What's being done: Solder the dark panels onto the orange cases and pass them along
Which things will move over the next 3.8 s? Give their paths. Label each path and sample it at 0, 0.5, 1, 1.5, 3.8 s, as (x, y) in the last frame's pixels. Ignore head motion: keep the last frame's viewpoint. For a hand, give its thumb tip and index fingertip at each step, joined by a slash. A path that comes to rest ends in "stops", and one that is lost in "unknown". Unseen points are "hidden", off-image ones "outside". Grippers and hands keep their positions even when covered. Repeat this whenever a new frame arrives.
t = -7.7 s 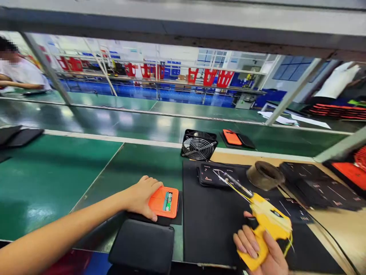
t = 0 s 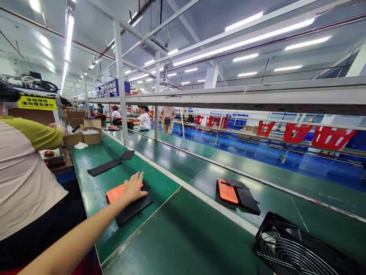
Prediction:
orange case with black flap: (121, 192) (142, 203) outside outside outside
left hand: (147, 194)/(145, 175) (151, 209)/(148, 197) outside outside outside

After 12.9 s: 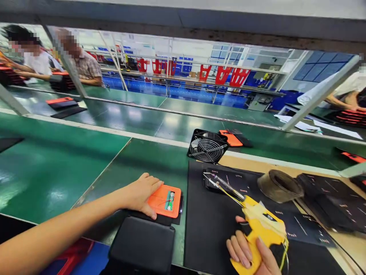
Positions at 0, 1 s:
yellow soldering gun: (262, 225) (284, 239)
left hand: (155, 220)/(164, 186) (210, 185)/(211, 173)
right hand: (257, 237)/(252, 243) (278, 243)/(269, 233)

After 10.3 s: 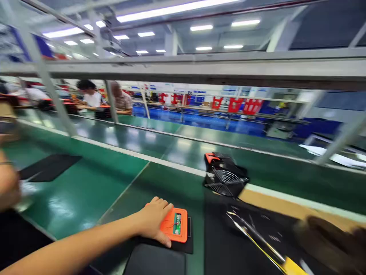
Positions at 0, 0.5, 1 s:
orange case with black flap: (170, 224) (191, 242) (191, 242)
dark panel with white marks: (254, 224) (253, 221) (226, 266)
left hand: (170, 250)/(172, 211) (231, 230)/(231, 207) (202, 264)/(211, 244)

